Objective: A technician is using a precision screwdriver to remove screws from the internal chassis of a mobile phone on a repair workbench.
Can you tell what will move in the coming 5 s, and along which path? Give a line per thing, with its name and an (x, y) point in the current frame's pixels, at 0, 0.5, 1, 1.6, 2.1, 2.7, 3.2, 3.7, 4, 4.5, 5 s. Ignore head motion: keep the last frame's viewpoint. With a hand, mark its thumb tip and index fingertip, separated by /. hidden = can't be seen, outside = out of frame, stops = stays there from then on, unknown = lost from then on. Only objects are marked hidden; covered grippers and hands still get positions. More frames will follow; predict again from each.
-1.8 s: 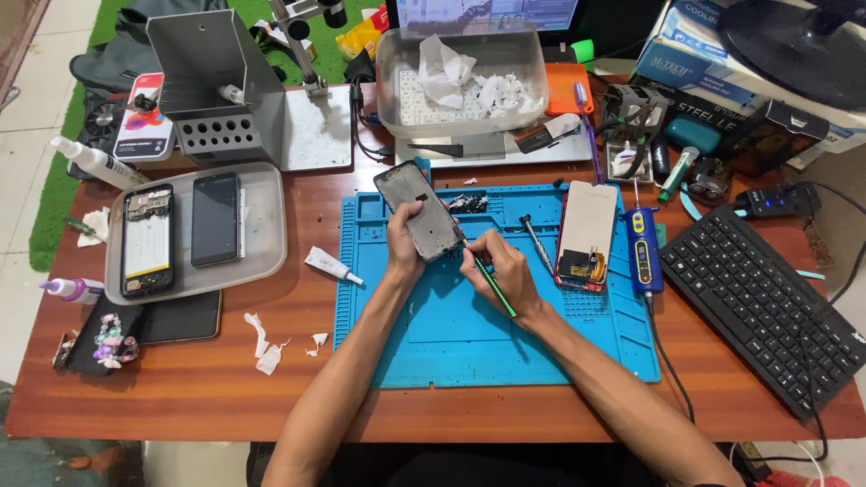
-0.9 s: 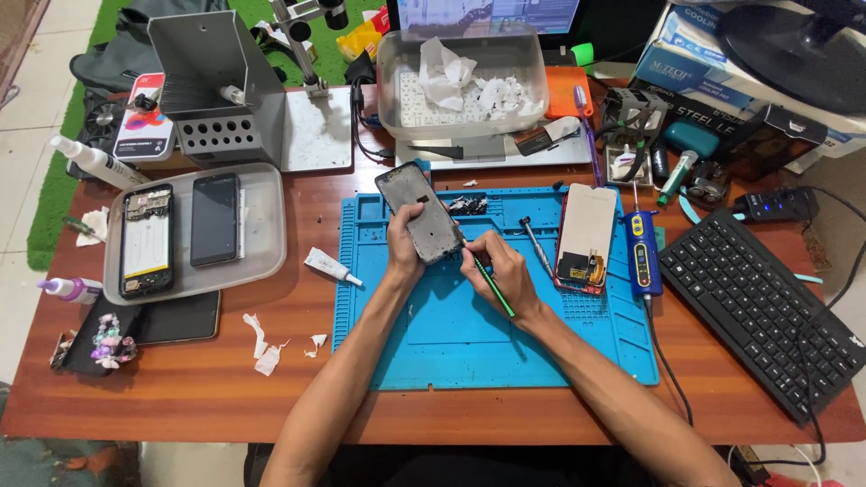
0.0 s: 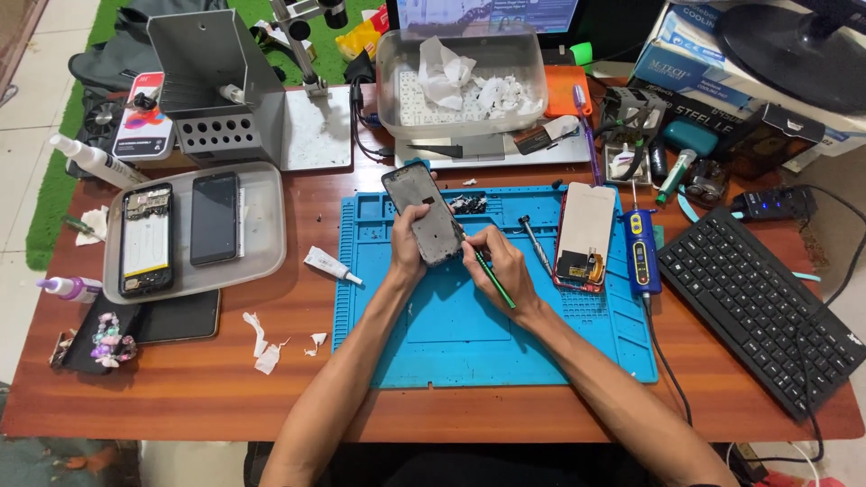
grey phone chassis: (422, 214) (437, 222) (436, 226) stops
left hand: (430, 200)/(447, 193) (448, 209)/(448, 203) (443, 203)/(452, 210) (442, 199)/(451, 211) (443, 205)/(450, 212) (444, 199)/(449, 200) (445, 200)/(452, 202) (447, 199)/(454, 203) (447, 198)/(451, 202) stops

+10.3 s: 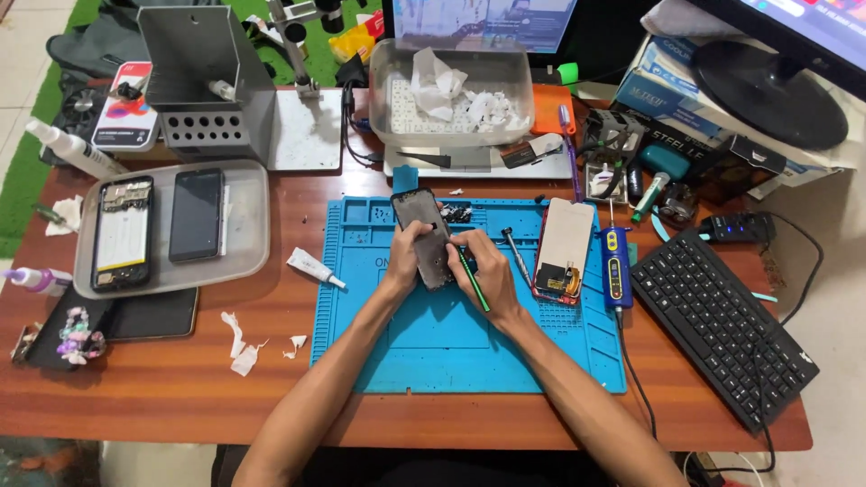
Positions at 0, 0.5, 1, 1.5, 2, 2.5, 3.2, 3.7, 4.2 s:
left hand: (427, 213)/(428, 218) (436, 206)/(433, 208) (431, 205)/(428, 209) (425, 220)/(423, 215) (420, 226)/(416, 215) (421, 226)/(418, 210) (423, 227)/(419, 216) (438, 225)/(433, 205) (443, 219)/(429, 191)

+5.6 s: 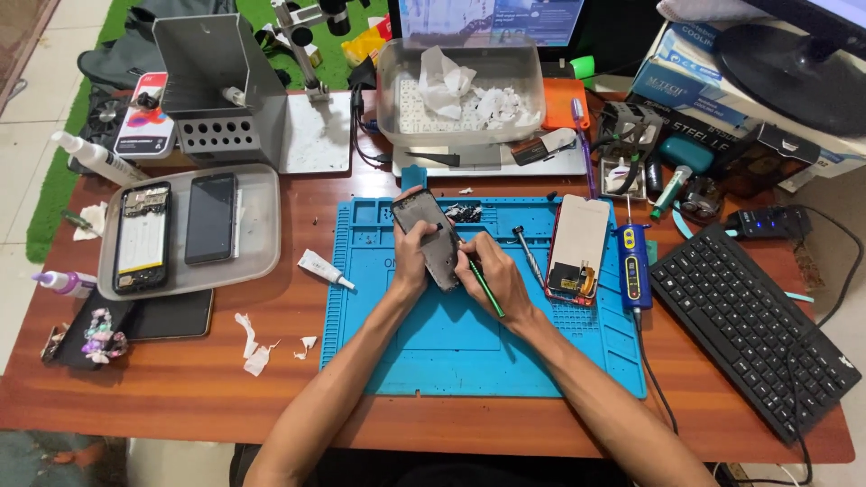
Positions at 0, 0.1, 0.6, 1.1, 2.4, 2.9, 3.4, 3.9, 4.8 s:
grey phone chassis: (428, 238) (428, 238) (431, 239) (429, 239) (429, 240) (432, 242) (430, 237) (433, 220) (432, 226)
green precision screwdriver: (483, 284) (483, 284) (481, 278) (482, 283) (484, 282) (483, 278) (484, 279) (482, 262) (486, 268)
left hand: (448, 218)/(420, 188) (447, 217)/(420, 188) (453, 221)/(439, 192) (447, 218)/(434, 194) (450, 220)/(439, 192) (448, 224)/(439, 201) (447, 221)/(430, 188) (449, 205)/(434, 171) (452, 210)/(446, 189)
right hand: (459, 254)/(463, 256) (459, 253)/(463, 255) (458, 249)/(461, 253) (458, 252)/(461, 255) (460, 253)/(463, 256) (458, 250)/(461, 253) (461, 249)/(463, 252) (462, 232)/(463, 234) (462, 239)/(464, 241)

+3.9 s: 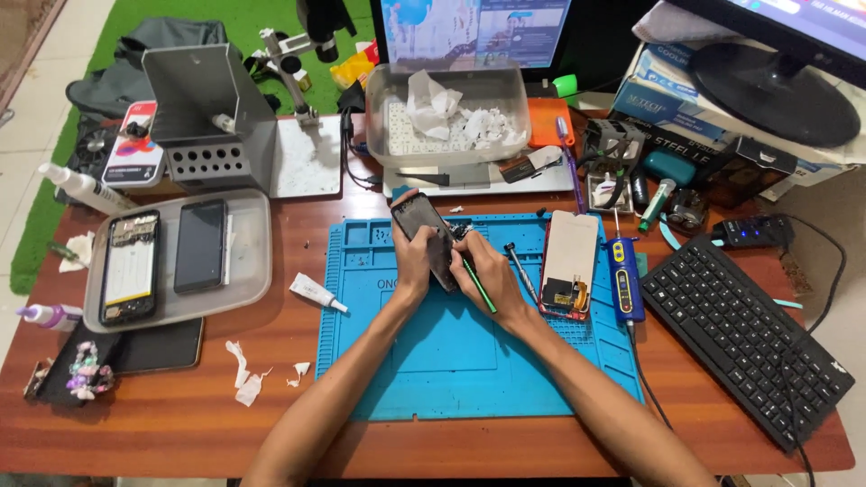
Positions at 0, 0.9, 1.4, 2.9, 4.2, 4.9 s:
left hand: (441, 225)/(425, 193) (443, 230)/(437, 210) (440, 229)/(431, 212) (436, 228)/(425, 204) (437, 229)/(430, 209) (437, 230)/(430, 211)

